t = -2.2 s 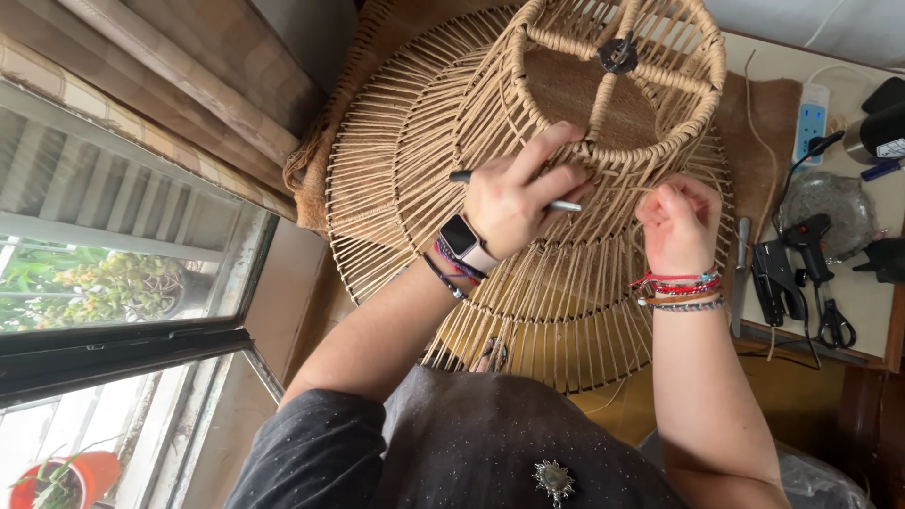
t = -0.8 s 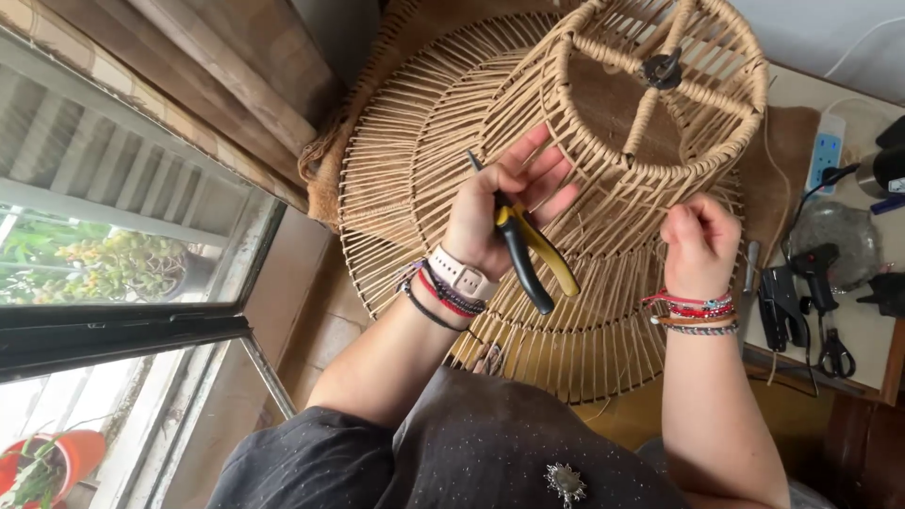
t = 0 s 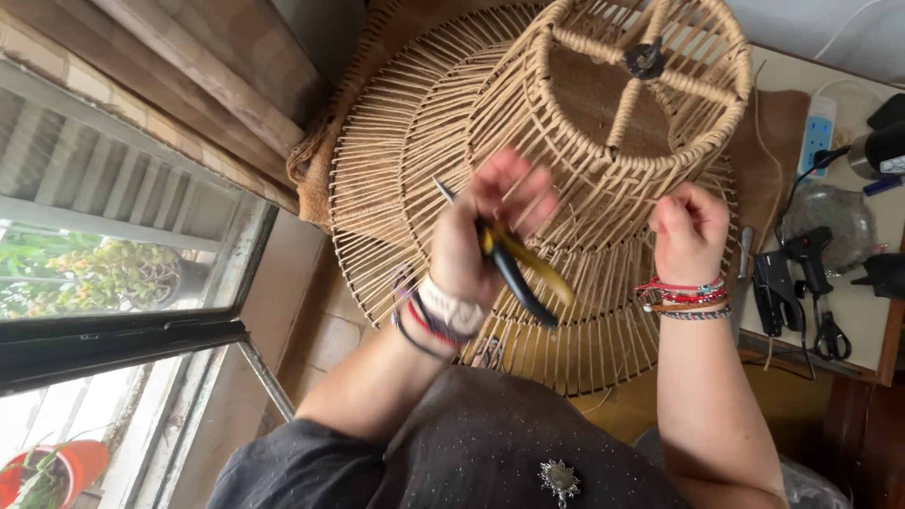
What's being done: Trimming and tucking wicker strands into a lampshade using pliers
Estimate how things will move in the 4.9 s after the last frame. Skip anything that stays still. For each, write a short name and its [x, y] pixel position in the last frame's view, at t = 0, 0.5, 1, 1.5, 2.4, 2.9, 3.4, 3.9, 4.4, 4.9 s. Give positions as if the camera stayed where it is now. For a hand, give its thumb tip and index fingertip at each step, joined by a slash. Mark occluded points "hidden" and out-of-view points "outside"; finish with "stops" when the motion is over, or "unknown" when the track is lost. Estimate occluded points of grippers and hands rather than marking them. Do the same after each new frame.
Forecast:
yellow and black pliers: [502, 252] [555, 273] [524, 198] [531, 186] [532, 198] [535, 198] [529, 185] stops
long wicker strand: [636, 201] [645, 196] [642, 196] [643, 193] [633, 190] [633, 186] [643, 199] [651, 193] stops
left hand: [507, 202]/[523, 147] [560, 241]/[565, 168] [606, 189]/[629, 160] [607, 179]/[628, 164] [609, 188]/[606, 189] [608, 188]/[599, 195] [587, 186]/[593, 139] [587, 177]/[593, 140] [566, 169]/[592, 140] [563, 170]/[591, 140]
right hand: [664, 198]/[665, 213] [671, 190]/[663, 206] [658, 192]/[657, 218] [657, 190]/[656, 216] [641, 184]/[652, 201] [645, 181]/[652, 201] [666, 196]/[671, 195] [675, 192]/[682, 192] stops

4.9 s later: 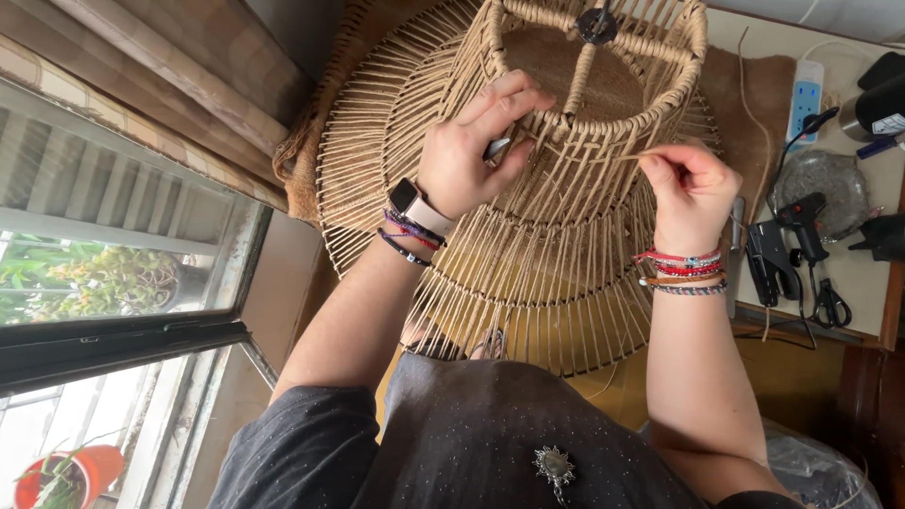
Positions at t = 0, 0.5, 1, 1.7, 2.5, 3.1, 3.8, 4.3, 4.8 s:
woven wicker lampshade: [542, 163] [545, 160] [541, 150] [526, 139] [526, 134] [524, 146] stops
yellow and black pliers: [492, 150] [482, 92] [524, 20] outside [429, 169] [445, 201] [569, 354] [515, 357] [401, 322]
long wicker strand: [622, 157] [627, 155] [630, 135] [512, 119] [515, 124] [567, 181] [629, 336] [572, 338] [509, 285]
left hand: [524, 138]/[546, 103] [604, 74]/[548, 67] [600, 42]/[573, 31] [535, 3]/outside [433, 122]/[472, 74] [463, 202]/[502, 172] [597, 340]/[581, 337] [547, 349]/[547, 317] [414, 306]/[419, 307]
right hand: [643, 152]/[649, 151] [658, 152]/[660, 149] [662, 131]/[655, 133] [531, 126]/[533, 139] [534, 138]/[534, 137] [633, 245]/[624, 257] [662, 356]/[662, 349] [602, 347]/[596, 341] [573, 310]/[572, 305]

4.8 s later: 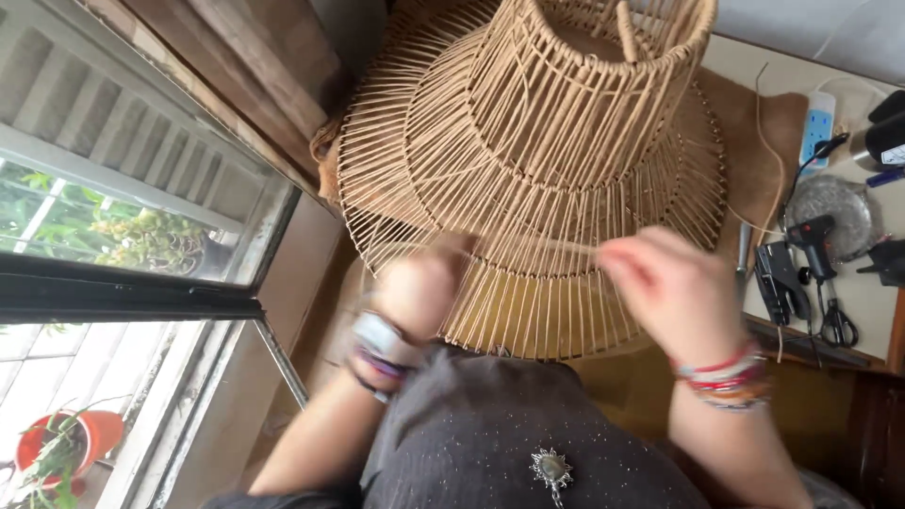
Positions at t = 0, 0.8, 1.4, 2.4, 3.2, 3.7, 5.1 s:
yellow and black pliers: [431, 276] [464, 240] [511, 104] [609, 128] [547, 232] [394, 233] [434, 192]
long wicker strand: [537, 243] [550, 219] [571, 135] [664, 111] [574, 186] [471, 209] [452, 103]
left hand: [446, 261]/[449, 265] [533, 229]/[534, 226] [574, 89]/[603, 42] [642, 101]/[670, 44] [538, 234]/[537, 233] [451, 204]/[456, 173] [440, 126]/[462, 117]
right hand: [598, 264]/[596, 259] [612, 189]/[603, 161] [621, 167]/[606, 97] [685, 154]/[669, 91] [592, 199]/[584, 195] [510, 215]/[511, 213] [425, 245]/[435, 211]

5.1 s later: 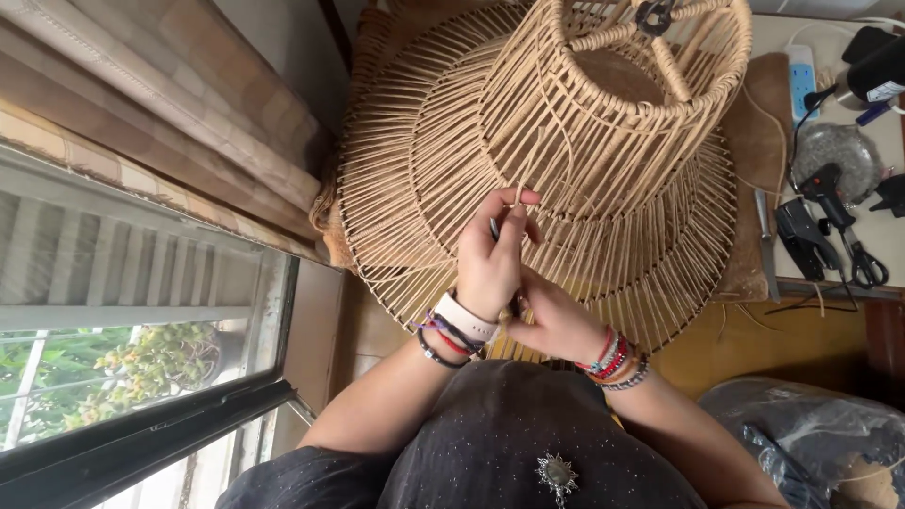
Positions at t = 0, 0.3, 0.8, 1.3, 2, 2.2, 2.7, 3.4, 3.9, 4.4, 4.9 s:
yellow and black pliers: [508, 269] [552, 283] [593, 246] [573, 235] [633, 255] [622, 244] [619, 235] [674, 231] [714, 222] [690, 211] [739, 182]
long wicker strand: [523, 184] [468, 186] [545, 193] [554, 177] [594, 198] [581, 179] [587, 179] [619, 193] [635, 187] [603, 191] [664, 173]
left hand: [515, 210]/[538, 197] [466, 165]/[483, 158] [545, 185]/[536, 181] [552, 176]/[538, 186] [588, 196]/[576, 197] [575, 181]/[563, 185] [586, 185]/[570, 182] [620, 195]/[612, 201] [654, 201]/[640, 198] [656, 192]/[645, 201] [697, 184]/[683, 177]
right hand: [500, 317]/[496, 277] [546, 307]/[531, 255] [571, 289]/[558, 267] [570, 283]/[556, 272] [622, 285]/[631, 264] [619, 286]/[606, 269] [621, 276]/[615, 267] [684, 279]/[677, 270] [728, 248]/[727, 219] [718, 249]/[686, 243] [760, 210]/[748, 176]

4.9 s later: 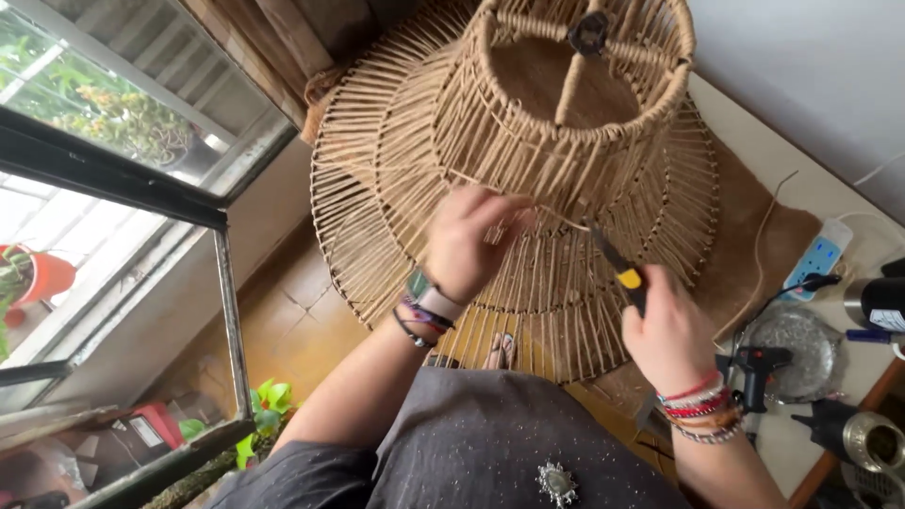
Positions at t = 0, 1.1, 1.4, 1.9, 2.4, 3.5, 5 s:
woven wicker lampshade: [534, 167] [534, 167] [534, 167] [534, 167] [534, 168] [525, 204] [520, 192]
yellow and black pliers: [625, 274] [637, 259] [621, 244] [696, 258] [540, 176] [479, 119] [397, 145]
long wicker strand: [544, 209] [590, 215] [523, 200] [635, 186] [607, 192] [517, 209] [561, 250]
left hand: [537, 222]/[529, 208] [593, 224]/[584, 220] [586, 216]/[573, 223] [605, 235]/[606, 233] [579, 171]/[573, 149] [504, 130]/[504, 139] [428, 151]/[464, 107]
right hand: [625, 311]/[636, 274] [641, 295]/[630, 269] [628, 282]/[602, 268] [681, 289]/[688, 250] [630, 211]/[646, 187] [521, 205]/[541, 235] [591, 301]/[591, 306]

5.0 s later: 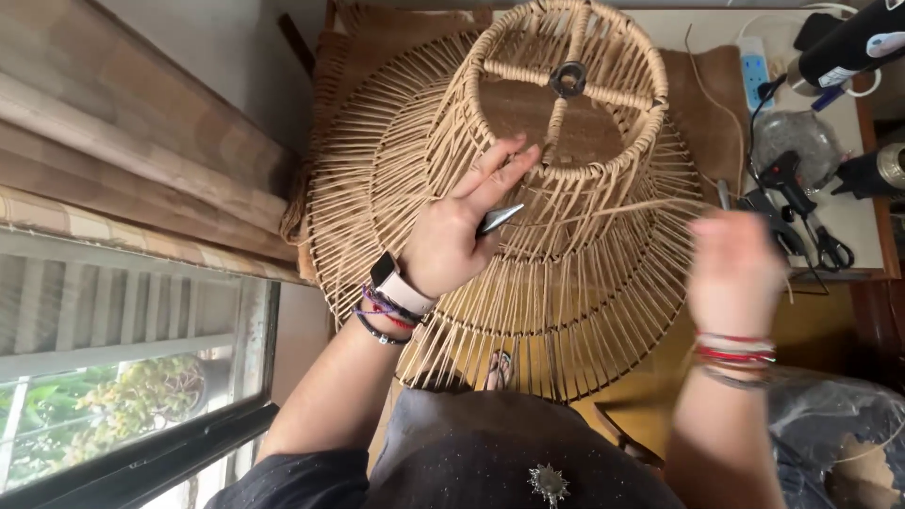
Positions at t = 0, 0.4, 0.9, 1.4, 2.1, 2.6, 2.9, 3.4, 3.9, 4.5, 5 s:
yellow and black pliers: [481, 226] [486, 231] [492, 230] [492, 233] [494, 233] [497, 238] [504, 247] [502, 254] [489, 237] [454, 206] [450, 207]
long wicker strand: [636, 206] [635, 208] [576, 216] [647, 203] [615, 204] [661, 195] [658, 199] [626, 207] [576, 217] [631, 202] [564, 218]
left hand: [498, 212]/[531, 157] [490, 217]/[531, 156] [483, 224]/[534, 157] [480, 228]/[533, 158] [490, 231]/[536, 156] [483, 231]/[533, 157] [496, 233]/[536, 153] [509, 232]/[532, 156] [480, 205]/[541, 155] [452, 210]/[521, 167] [453, 207]/[520, 164]
right hand: [699, 225]/[693, 229] [694, 224]/[695, 220] [611, 224]/[611, 219] [691, 215]/[670, 214] [656, 212]/[648, 217] [731, 209]/[719, 218] [719, 210]/[704, 210] [676, 212]/[681, 214] [614, 222]/[614, 221] [683, 207]/[671, 218] [602, 222]/[609, 221]

